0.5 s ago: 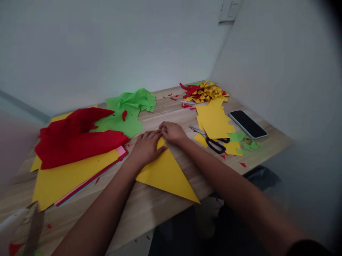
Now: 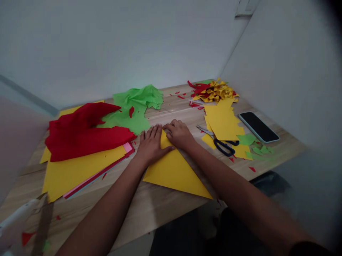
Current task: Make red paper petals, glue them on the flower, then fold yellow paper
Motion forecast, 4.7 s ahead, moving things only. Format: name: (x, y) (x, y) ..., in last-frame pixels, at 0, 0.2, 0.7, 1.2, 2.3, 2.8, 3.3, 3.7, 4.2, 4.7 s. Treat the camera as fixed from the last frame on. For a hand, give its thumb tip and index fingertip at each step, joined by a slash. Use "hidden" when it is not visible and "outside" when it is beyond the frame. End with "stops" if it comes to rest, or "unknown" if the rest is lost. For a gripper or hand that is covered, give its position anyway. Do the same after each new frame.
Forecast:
left hand: (171, 145)/(161, 125) (166, 144)/(160, 123) (166, 143)/(158, 119) (166, 143)/(161, 123) (162, 139)/(163, 126) (164, 141)/(164, 128) (164, 142)/(163, 130) (165, 143)/(163, 126) (166, 143)/(164, 128) (173, 146)/(166, 130)
right hand: (168, 132)/(164, 128) (167, 131)/(164, 127) (165, 134)/(162, 128) (167, 134)/(162, 127) (170, 135)/(165, 129) (171, 135)/(165, 129) (168, 137)/(166, 131) (168, 136)/(164, 128) (172, 137)/(168, 133) (184, 153)/(177, 150)

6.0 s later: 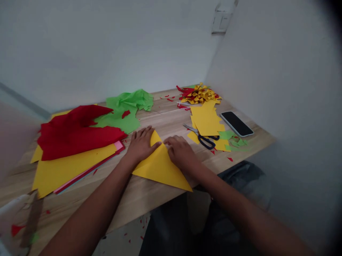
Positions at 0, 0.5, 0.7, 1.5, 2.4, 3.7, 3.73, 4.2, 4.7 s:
yellow square folding paper: (159, 165) (157, 166) (157, 165) (159, 166) (155, 164) (154, 119) (154, 119) (155, 114) (156, 118)
left hand: (159, 142)/(153, 129) (155, 141)/(150, 125) (155, 141)/(151, 124) (152, 141)/(151, 127) (152, 141)/(151, 126) (141, 130)/(122, 119) (141, 129)/(122, 119) (135, 127)/(131, 126) (131, 127)/(125, 126)
right hand: (172, 149)/(166, 147) (156, 133)/(153, 128) (156, 133)/(153, 128) (158, 135)/(155, 132) (183, 184)/(180, 188) (170, 110)/(171, 111) (172, 110)/(173, 111) (177, 112)/(177, 112) (178, 111)/(178, 109)

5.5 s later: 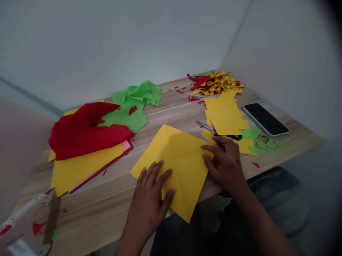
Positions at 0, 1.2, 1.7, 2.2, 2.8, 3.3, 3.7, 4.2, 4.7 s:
yellow square folding paper: (175, 164) (176, 167) (176, 166) (175, 168) (176, 171) (177, 174) (178, 171) (183, 164) (179, 159)
left hand: (171, 190)/(172, 172) (169, 187)/(170, 174) (168, 186)/(169, 173) (165, 185)/(169, 175) (164, 185)/(169, 177) (164, 185)/(169, 180) (148, 186)/(157, 182) (155, 183)/(147, 172) (151, 177)/(147, 172)
right hand: (207, 154)/(204, 148) (201, 161)/(197, 159) (203, 161)/(197, 158) (195, 208)/(185, 186) (196, 201)/(187, 187) (198, 201)/(189, 189) (201, 195)/(194, 193) (218, 161)/(215, 164) (221, 137)/(226, 122)

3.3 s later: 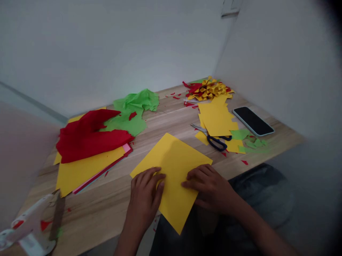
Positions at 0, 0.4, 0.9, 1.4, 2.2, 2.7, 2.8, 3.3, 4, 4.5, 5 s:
yellow square folding paper: (173, 173) (173, 169) (177, 163) (174, 160) (171, 163) (176, 163) (176, 163) (175, 162) (184, 171) (174, 172) (175, 188)
yellow paper offcut with notched edge: (217, 120) (217, 120) (217, 120) (215, 117) (233, 120) (217, 121) stops
left hand: (161, 183)/(165, 178) (146, 184)/(153, 180) (152, 181)/(145, 172) (149, 176)/(145, 172) (143, 181)/(145, 183) (154, 179)/(156, 172) (158, 178)/(158, 170) (162, 186)/(163, 171) (157, 193)/(161, 190) (163, 198)/(175, 188) (163, 208)/(169, 201)
right hand: (191, 196)/(183, 186) (193, 190)/(187, 189) (207, 158)/(205, 161) (212, 138)/(216, 124) (256, 128)/(262, 126) (216, 179)/(197, 161) (202, 199)/(183, 186) (191, 174)/(194, 179) (205, 191)/(201, 193) (180, 201)/(173, 178) (211, 198)/(193, 186)

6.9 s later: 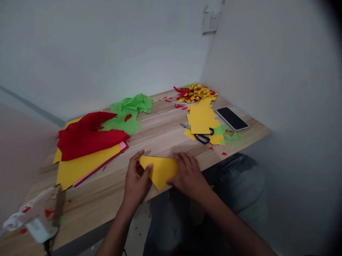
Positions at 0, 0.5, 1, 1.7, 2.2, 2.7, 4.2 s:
yellow square folding paper: (160, 171) (170, 173) (162, 162) (160, 163) (161, 163) (161, 159) (165, 150)
left hand: (150, 164)/(144, 151) (166, 179)/(166, 161) (172, 184)/(173, 164) (163, 191)/(168, 178) (158, 186)/(165, 179) unknown
right hand: (168, 180)/(173, 154) (195, 165)/(182, 159) (185, 171)/(182, 166) (186, 171)/(182, 166) (187, 173)/(186, 169) (185, 187)/(173, 178) (172, 155)/(177, 160)

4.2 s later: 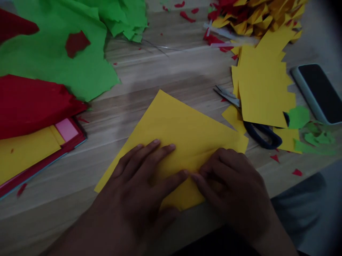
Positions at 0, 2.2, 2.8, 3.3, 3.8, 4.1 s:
yellow square folding paper: (176, 149) (184, 153) (182, 156) (188, 166) (185, 153) (183, 155)
left hand: (172, 201)/(188, 174) (173, 200)/(185, 171) (176, 205)/(186, 173) (172, 195)/(186, 171) (174, 197)/(182, 167) (168, 202)/(177, 164)

